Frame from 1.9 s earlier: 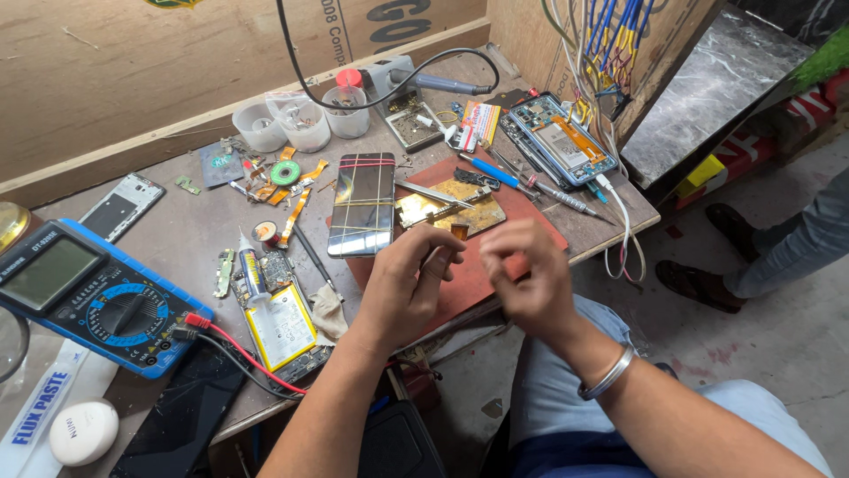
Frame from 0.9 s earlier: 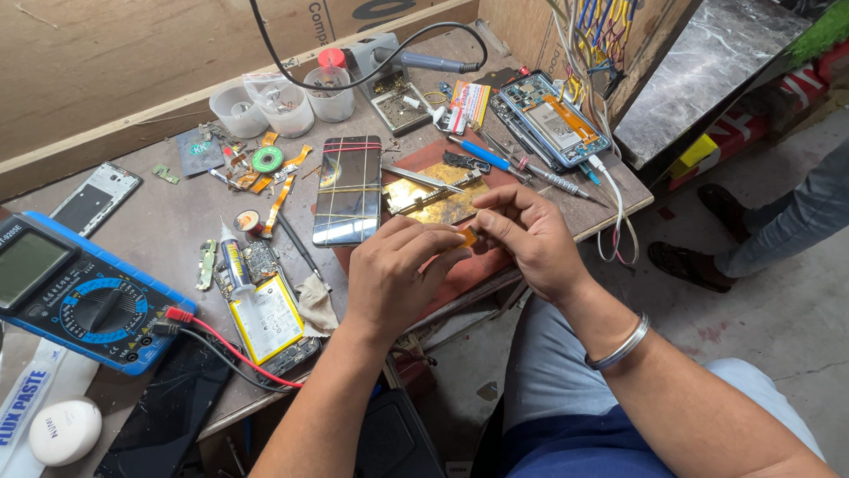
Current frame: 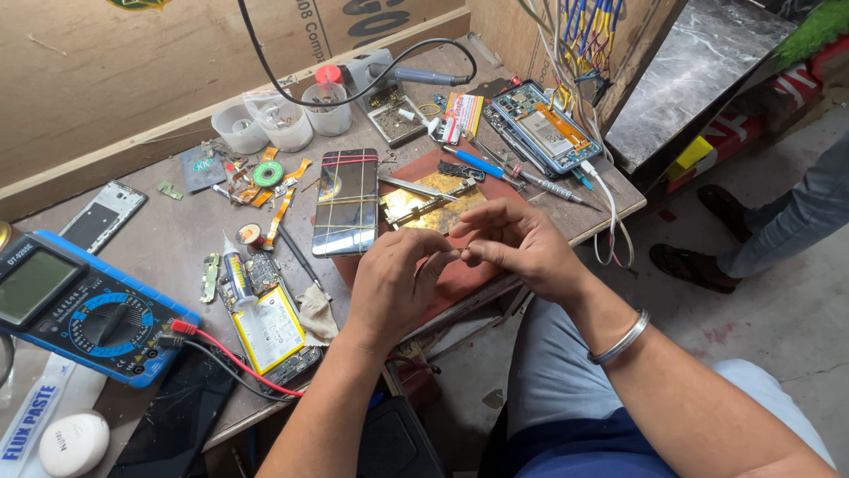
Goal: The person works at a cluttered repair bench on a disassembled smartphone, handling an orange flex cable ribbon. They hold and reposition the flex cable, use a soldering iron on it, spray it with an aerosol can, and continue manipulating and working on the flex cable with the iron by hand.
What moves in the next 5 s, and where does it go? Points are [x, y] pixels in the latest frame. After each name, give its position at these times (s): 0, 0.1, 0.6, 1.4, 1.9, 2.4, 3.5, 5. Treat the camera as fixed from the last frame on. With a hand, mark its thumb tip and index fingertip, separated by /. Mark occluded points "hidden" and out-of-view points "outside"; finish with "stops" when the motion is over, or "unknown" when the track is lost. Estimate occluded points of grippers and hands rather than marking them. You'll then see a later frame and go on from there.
orange flex cable ribbon: [459, 248] [456, 246] [455, 240] [441, 235] [445, 240] [428, 231] [431, 245] [440, 263]
left hand: [452, 255]/[446, 248] [449, 254]/[443, 245] [452, 248]/[440, 236] [448, 248]/[444, 217] [446, 252]/[451, 223] [435, 241]/[433, 209] [427, 238]/[424, 203] [440, 240]/[429, 208]
right hand: [480, 248]/[466, 221] [475, 255]/[464, 221] [470, 247]/[467, 224] [454, 234]/[483, 226] [454, 234]/[485, 235] [473, 221]/[495, 218] [448, 237]/[448, 214] [460, 223]/[459, 203]

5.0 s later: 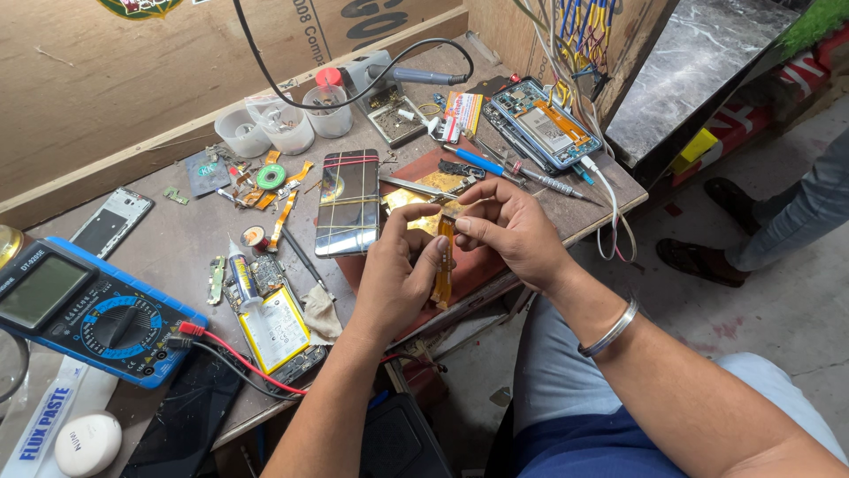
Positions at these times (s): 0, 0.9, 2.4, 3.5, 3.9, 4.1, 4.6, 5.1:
left hand: [444, 240]/[433, 208] [448, 249]/[438, 211] [453, 253]/[444, 212] [451, 253]/[442, 211] [451, 251]/[440, 207] [453, 255]/[444, 209] [443, 244]/[430, 203] [452, 251]/[439, 206]
right hand: [464, 223]/[463, 203] [463, 237]/[473, 208] [458, 248]/[482, 223] [460, 242]/[485, 226] [464, 243]/[483, 222] [462, 244]/[483, 225] [465, 229]/[477, 210] [466, 237]/[480, 215]

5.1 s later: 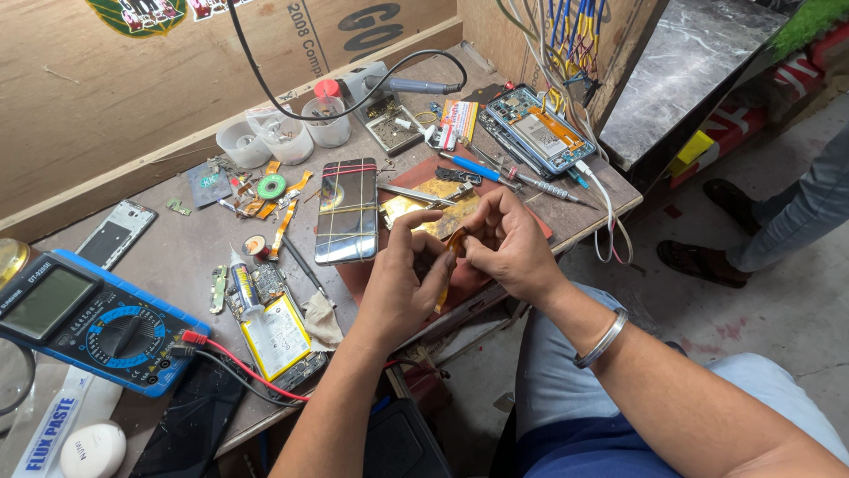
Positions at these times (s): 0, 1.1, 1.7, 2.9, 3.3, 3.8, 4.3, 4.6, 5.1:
orange flex cable ribbon: [447, 270] [456, 247] [456, 245] [453, 277] [456, 274] [440, 257] [442, 255] [450, 258] [443, 247]
left hand: [450, 257]/[436, 212] [449, 257]/[437, 211] [448, 256]/[434, 211] [449, 253]/[444, 253] [444, 253]/[438, 254] [423, 240]/[421, 241] [419, 236]/[413, 240] [436, 247]/[426, 249] [428, 244]/[419, 245]
right hand: [464, 242]/[477, 220] [461, 245]/[478, 221] [463, 243]/[476, 220] [463, 250]/[469, 217] [454, 264]/[458, 232] [463, 283]/[452, 247] [468, 242]/[464, 233] [454, 264]/[451, 245] [460, 255]/[451, 246]

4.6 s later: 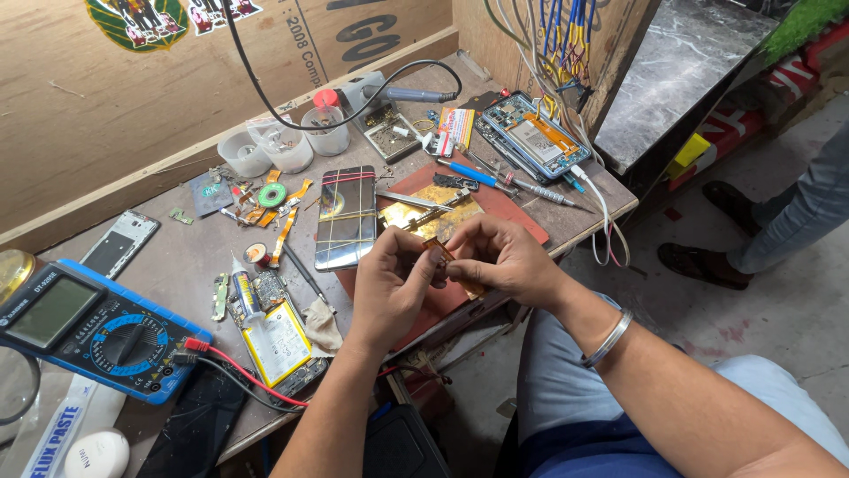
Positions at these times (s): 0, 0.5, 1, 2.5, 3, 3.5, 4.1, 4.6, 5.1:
orange flex cable ribbon: [450, 264] [443, 253] [447, 258] [447, 256] [472, 253] [459, 247] [448, 239] [444, 251] [433, 257]
left hand: [436, 253]/[426, 256] [428, 250]/[419, 252] [439, 255]/[426, 258] [446, 263]/[439, 254] [449, 270]/[433, 264] [439, 260]/[421, 260] [428, 254]/[415, 246] [434, 262]/[429, 249] [427, 251]/[400, 222]
right hand: [454, 270]/[451, 250] [460, 260]/[451, 251] [461, 273]/[453, 249] [457, 273]/[448, 245] [466, 265]/[459, 244] [469, 259]/[470, 239] [470, 238]/[456, 211] [462, 246]/[455, 236] [459, 279]/[449, 257]

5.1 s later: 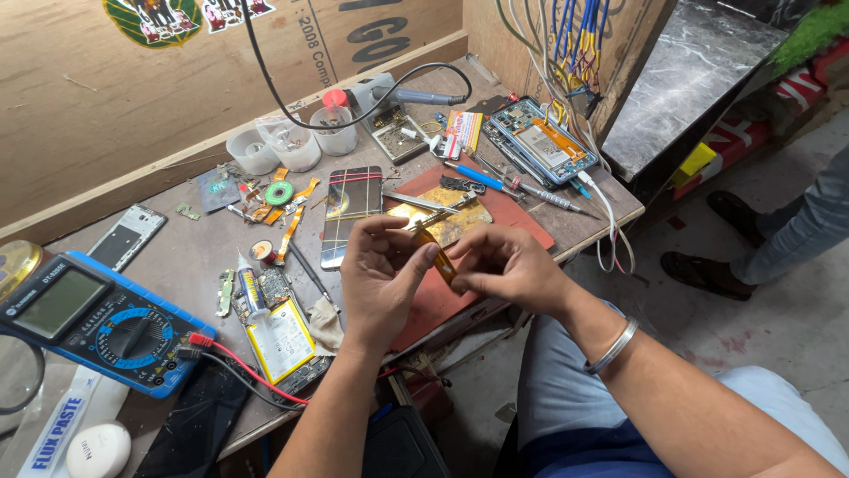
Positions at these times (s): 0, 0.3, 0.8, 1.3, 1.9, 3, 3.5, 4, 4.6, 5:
orange flex cable ribbon: [438, 258] [438, 275] [449, 254] [457, 247] [457, 250] hidden [464, 245] [463, 247] [466, 253] [468, 262]
yellow aerosol can with red straw: hidden hidden hidden hidden hidden outside outside outside [587, 296] [587, 345]
left hand: [432, 251]/[405, 222] [435, 251]/[414, 221] [453, 267]/[445, 225] [461, 262]/[456, 249] [454, 260]/[456, 250] [494, 221]/[483, 219] [501, 234]/[489, 232] [478, 246]/[469, 243] [465, 262]/[455, 267] [466, 271]/[461, 269]
right hand: [463, 280]/[454, 258] [463, 268]/[453, 249] [469, 257]/[463, 246] [477, 238]/[476, 236] [489, 214]/[487, 206] outside unknown

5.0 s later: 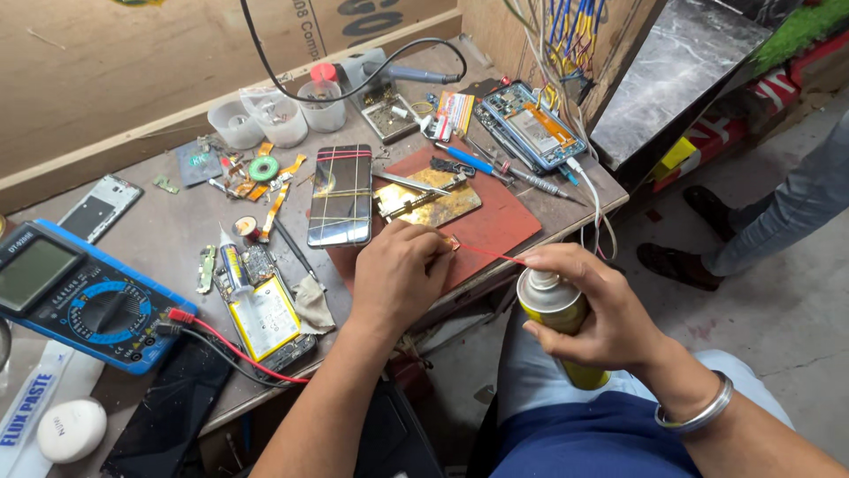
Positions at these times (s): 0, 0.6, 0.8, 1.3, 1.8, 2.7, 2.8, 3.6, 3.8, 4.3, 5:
yellow aerosol can with red straw: [564, 325] [571, 330] [570, 331] [570, 331] [569, 329] [568, 329] [568, 329] [570, 328] [570, 328] [570, 328] [650, 265]

